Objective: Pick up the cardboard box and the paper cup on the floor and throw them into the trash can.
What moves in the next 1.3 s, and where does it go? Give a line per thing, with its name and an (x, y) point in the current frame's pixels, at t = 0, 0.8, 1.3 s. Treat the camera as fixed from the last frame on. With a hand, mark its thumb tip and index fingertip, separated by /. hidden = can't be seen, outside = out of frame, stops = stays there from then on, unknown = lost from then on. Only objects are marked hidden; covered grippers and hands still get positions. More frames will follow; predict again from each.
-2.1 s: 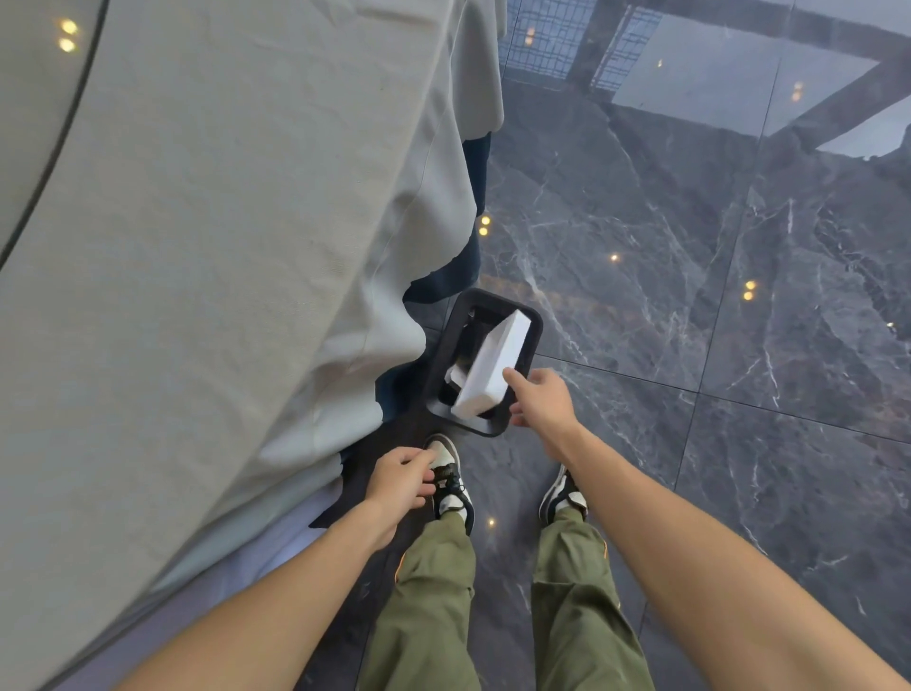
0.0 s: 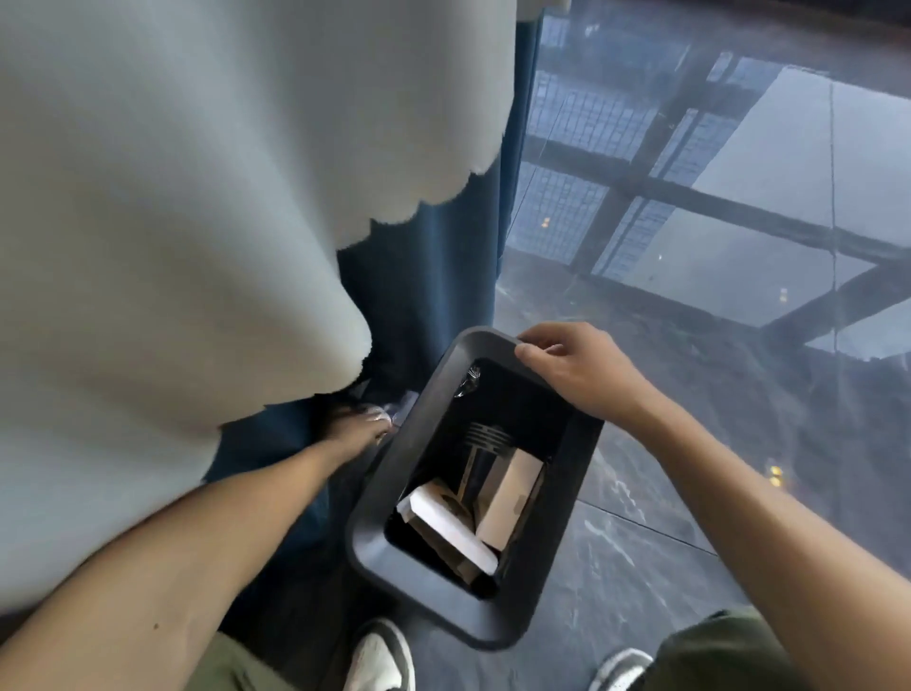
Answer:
blue and white paper cup: (394, 415) (371, 490) (504, 479)
left hand: (396, 419)/(388, 429) (294, 571)/(310, 607) (470, 511)/(462, 573)
right hand: (520, 341)/(508, 343) (583, 636)/(564, 583) (578, 587)/(595, 531)

